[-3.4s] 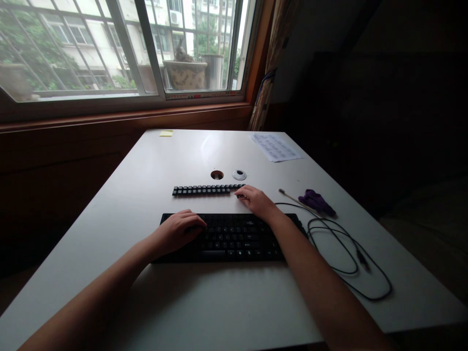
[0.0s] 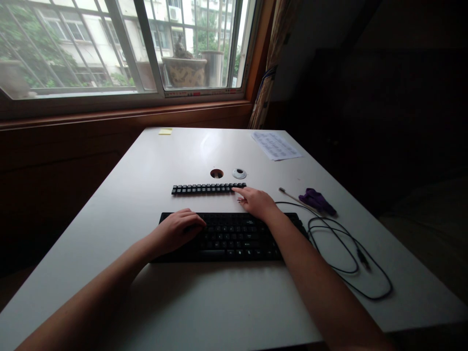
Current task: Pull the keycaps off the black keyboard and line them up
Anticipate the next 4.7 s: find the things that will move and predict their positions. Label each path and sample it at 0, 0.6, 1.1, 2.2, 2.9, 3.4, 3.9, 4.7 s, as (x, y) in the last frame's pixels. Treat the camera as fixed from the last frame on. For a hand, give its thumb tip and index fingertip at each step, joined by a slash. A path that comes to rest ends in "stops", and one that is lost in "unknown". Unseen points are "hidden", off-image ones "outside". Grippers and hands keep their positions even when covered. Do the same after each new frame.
wire keycap puller: (243, 200) (243, 200) (243, 200) (262, 195) (265, 215) (262, 215) (260, 214) (259, 212)
right hand: (242, 200)/(233, 189) (241, 200)/(233, 189) (241, 200)/(233, 188) (256, 179)/(254, 187) (268, 199)/(267, 212) (263, 199)/(261, 211) (257, 201)/(256, 214) (255, 203)/(254, 217)

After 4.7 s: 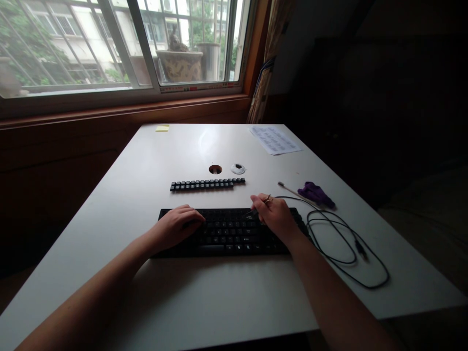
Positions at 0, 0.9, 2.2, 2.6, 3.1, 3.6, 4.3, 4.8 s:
wire keycap puller: (258, 207) (259, 207) (205, 222) (194, 223) (197, 229) (196, 230) (194, 225) (193, 226)
left hand: (199, 223)/(205, 224) (199, 223)/(205, 223) (204, 228)/(208, 215) (199, 224)/(202, 217) (202, 231)/(211, 225) (204, 233)/(211, 226) (200, 231)/(206, 223) (197, 232)/(204, 224)
right hand: (254, 198)/(254, 211) (249, 200)/(254, 211) (225, 217)/(219, 214) (233, 212)/(226, 209) (217, 227)/(214, 227) (220, 227)/(218, 232) (225, 224)/(219, 228) (224, 225)/(219, 229)

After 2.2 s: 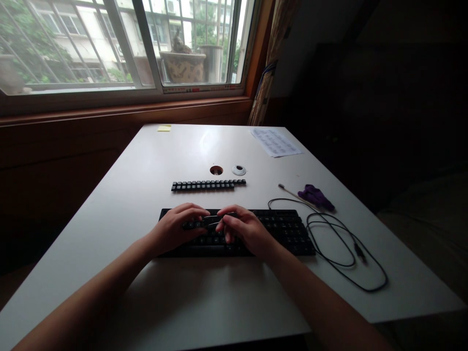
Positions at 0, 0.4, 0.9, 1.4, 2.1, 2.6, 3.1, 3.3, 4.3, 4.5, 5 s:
wide black keycap: (220, 221) (219, 223) (215, 226) (215, 228) (216, 225) (216, 226) (220, 221) (220, 215) (212, 219) (232, 199) (243, 193)
wire keycap puller: (205, 222) (195, 223) (197, 229) (197, 230) (195, 225) (193, 226) (193, 215) (195, 215) (193, 221) (186, 214) (186, 217)
left hand: (204, 228)/(209, 216) (199, 224)/(203, 217) (202, 231)/(212, 225) (205, 234)/(212, 227) (200, 231)/(207, 223) (197, 233)/(204, 225) (193, 221)/(195, 211) (195, 222)/(198, 212) (200, 223)/(204, 219) (193, 213)/(197, 211) (192, 216)/(199, 214)
right hand: (226, 218)/(219, 215) (233, 213)/(226, 210) (217, 227)/(215, 228) (220, 228)/(218, 233) (225, 225)/(220, 229) (224, 226)/(219, 230) (225, 222)/(220, 226) (229, 220)/(219, 216) (218, 225)/(216, 218) (238, 202)/(235, 197) (248, 192)/(246, 190)

